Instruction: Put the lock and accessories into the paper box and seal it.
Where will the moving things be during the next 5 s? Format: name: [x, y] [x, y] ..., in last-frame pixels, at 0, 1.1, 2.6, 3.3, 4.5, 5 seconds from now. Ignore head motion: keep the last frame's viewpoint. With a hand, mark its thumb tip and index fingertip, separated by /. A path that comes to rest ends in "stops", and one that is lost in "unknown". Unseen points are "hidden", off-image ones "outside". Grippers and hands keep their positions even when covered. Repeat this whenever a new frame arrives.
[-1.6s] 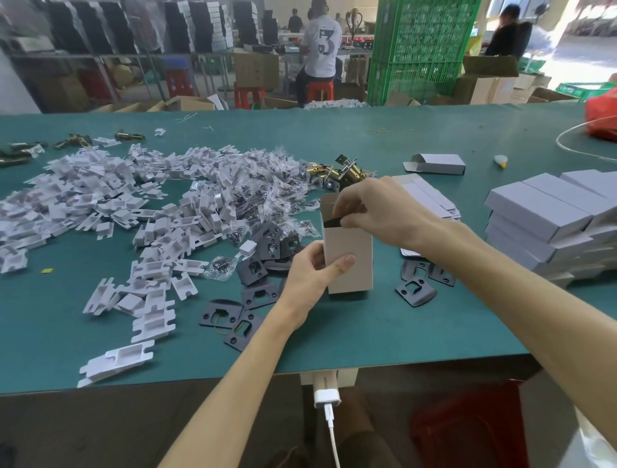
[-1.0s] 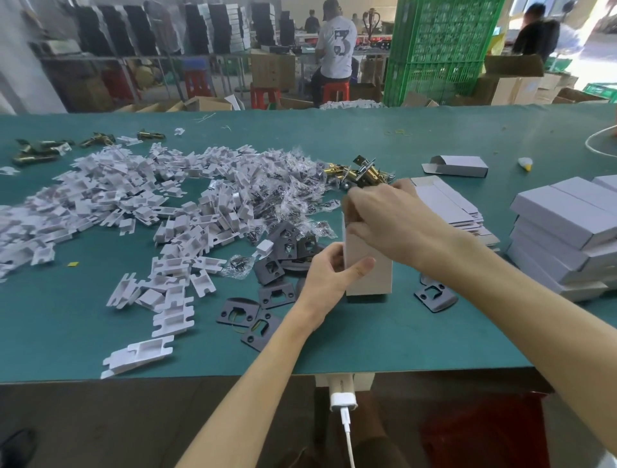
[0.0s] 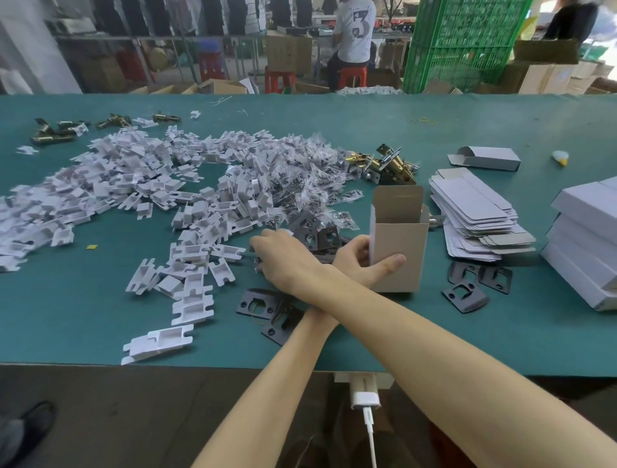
white paper box: [398, 247] [396, 248] [394, 247] [395, 249] [395, 271] [394, 285]
small clear bag of screws: [257, 261] [400, 198] hidden hidden hidden hidden
left hand: [398, 261]/[384, 248] [399, 253]/[389, 241] [399, 254]/[388, 242] [399, 267]/[384, 247] [382, 243]/[387, 237] [376, 244]/[386, 241]
right hand: [266, 259]/[263, 253] [406, 186]/[392, 182] [413, 215]/[405, 225] [413, 221]/[401, 221] [410, 250]/[416, 229] [409, 256]/[402, 247]

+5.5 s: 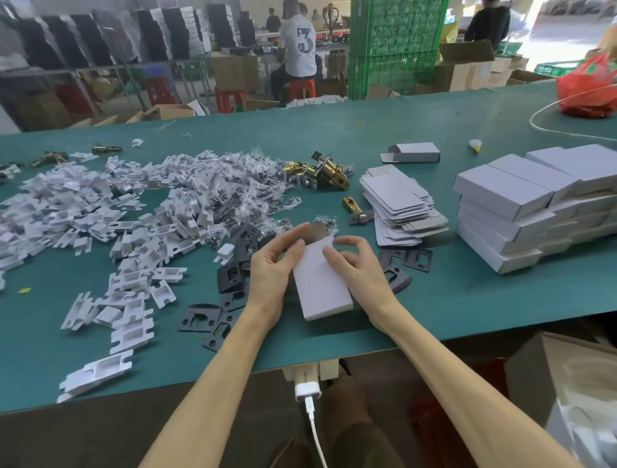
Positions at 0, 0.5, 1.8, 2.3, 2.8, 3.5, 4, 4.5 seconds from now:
white paper box: [321, 277] [328, 259] [322, 250] [325, 254] [324, 255] [324, 252] [327, 252] [320, 257]
left hand: [302, 243]/[306, 228] [296, 233]/[305, 231] [286, 239]/[291, 227] [290, 237]/[298, 231] [291, 239]/[298, 230] [298, 244]/[301, 226] [302, 248]/[296, 227] [304, 255]/[300, 229]
right hand: [325, 248]/[336, 241] [332, 253]/[341, 239] [341, 246]/[345, 236] [347, 244]/[345, 235] [344, 246]/[341, 235] [343, 243]/[344, 235] [341, 243]/[343, 235] [323, 253]/[343, 226]

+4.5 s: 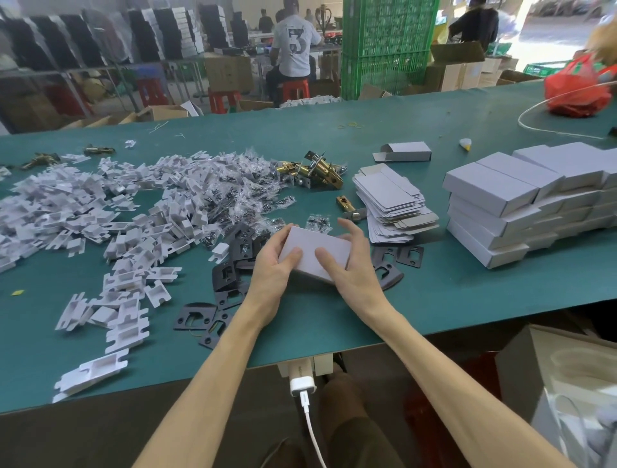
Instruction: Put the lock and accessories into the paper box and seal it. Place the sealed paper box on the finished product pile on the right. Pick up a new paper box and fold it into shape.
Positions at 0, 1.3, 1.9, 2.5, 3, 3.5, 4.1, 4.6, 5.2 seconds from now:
white paper box: [314, 254] [481, 260] [465, 252] stops
white paper box: [386, 187] [386, 187] [386, 187] [386, 187] [386, 187] [384, 187] [332, 195] [283, 241] [289, 240]
left hand: [299, 252]/[294, 227] [304, 246]/[323, 248] [304, 247]/[322, 249] [302, 248]/[319, 250] [306, 248]/[323, 253] [305, 249]/[322, 254] [297, 243]/[314, 243] [270, 222]/[284, 216] [297, 244]/[304, 221]
right hand: [317, 250]/[337, 224] [442, 256]/[436, 222] [431, 257]/[416, 235] [436, 260]/[417, 235] [421, 255]/[409, 241] [375, 219]/[392, 197] [371, 193]/[366, 199] [327, 259]/[323, 250] [331, 259]/[325, 248]

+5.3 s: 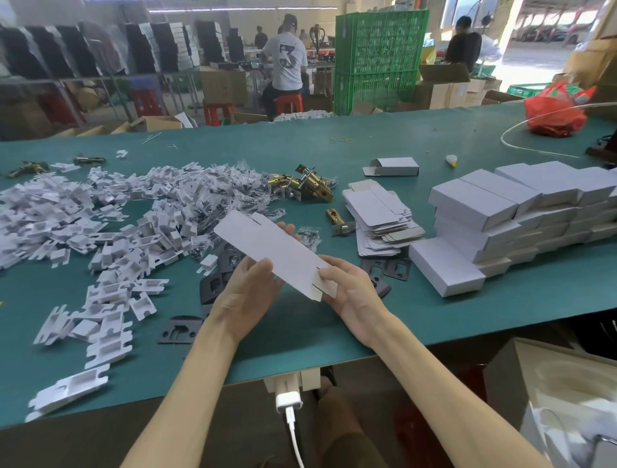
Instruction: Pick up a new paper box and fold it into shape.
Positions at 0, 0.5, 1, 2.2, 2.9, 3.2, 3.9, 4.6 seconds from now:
white paper box: [277, 253] [278, 253] [274, 254] [294, 264] [298, 271] [300, 284] [308, 299] [286, 270]
left hand: [283, 258]/[290, 233] [290, 263]/[295, 233] [286, 259]/[293, 231] [270, 250]/[286, 250] [284, 255]/[286, 239] [286, 259]/[295, 252] [296, 261]/[298, 258] [258, 243]/[262, 241]
right hand: [318, 271]/[312, 260] [319, 269]/[315, 258] [317, 268]/[313, 257] [322, 265]/[313, 265] [314, 256]/[311, 240] [317, 260]/[317, 244] [320, 266]/[315, 261] [288, 282]/[290, 270]

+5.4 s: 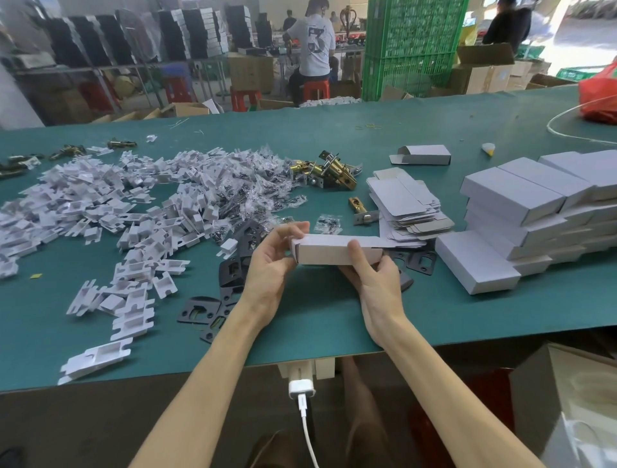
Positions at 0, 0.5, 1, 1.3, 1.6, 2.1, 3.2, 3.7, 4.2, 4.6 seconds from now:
white paper box: [337, 251] [328, 252] [331, 246] [329, 247] [327, 248] [326, 250] [316, 240] [326, 245] [334, 243] [297, 230]
left hand: [305, 262]/[303, 237] [284, 238]/[291, 230] [285, 239]/[299, 231] [286, 237]/[301, 227] [280, 234]/[295, 228] [284, 236]/[297, 227] [283, 240]/[300, 232] [301, 247]/[318, 252] [344, 268]/[332, 237] [316, 250]/[313, 240]
right hand: [349, 241]/[355, 243] [351, 245]/[341, 259] [348, 251]/[340, 256] [342, 253]/[337, 252] [339, 254]/[333, 253] [336, 255]/[332, 257] [312, 268]/[336, 221] [308, 266]/[330, 228] [333, 248]/[341, 224] [342, 237]/[345, 231]

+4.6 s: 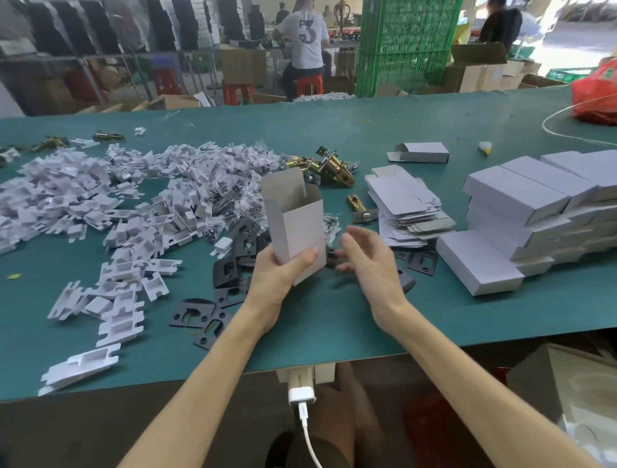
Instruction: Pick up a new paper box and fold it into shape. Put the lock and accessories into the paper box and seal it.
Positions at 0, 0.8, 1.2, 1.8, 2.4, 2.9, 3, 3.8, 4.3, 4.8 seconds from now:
white paper box: [296, 229] [310, 234] [319, 238] [319, 245] [320, 253] [319, 255] [321, 270] [315, 234] [308, 231] [303, 244]
brass door latch: [360, 208] [349, 223] [362, 181] [313, 185] hidden hidden hidden hidden hidden hidden
small white plastic insert: [223, 246] [223, 246] [223, 246] [223, 246] [223, 246] [223, 246] [223, 246] [216, 232] [212, 223] [227, 177]
left hand: [316, 250]/[312, 239] [326, 261]/[320, 242] [328, 255]/[318, 237] [326, 258]/[319, 237] [329, 262]/[321, 244] [327, 259]/[320, 246] [328, 261]/[322, 249] [324, 262]/[315, 261] [323, 255]/[306, 265] [302, 239]/[307, 238]
right hand: [343, 236]/[345, 230] [352, 226]/[362, 215] [351, 184]/[358, 184] [315, 186]/[321, 165] [303, 217]/[306, 223] [284, 197]/[282, 192] [259, 212]/[257, 200] [236, 241]/[219, 240] [207, 227]/[215, 222] [216, 167]/[230, 165]

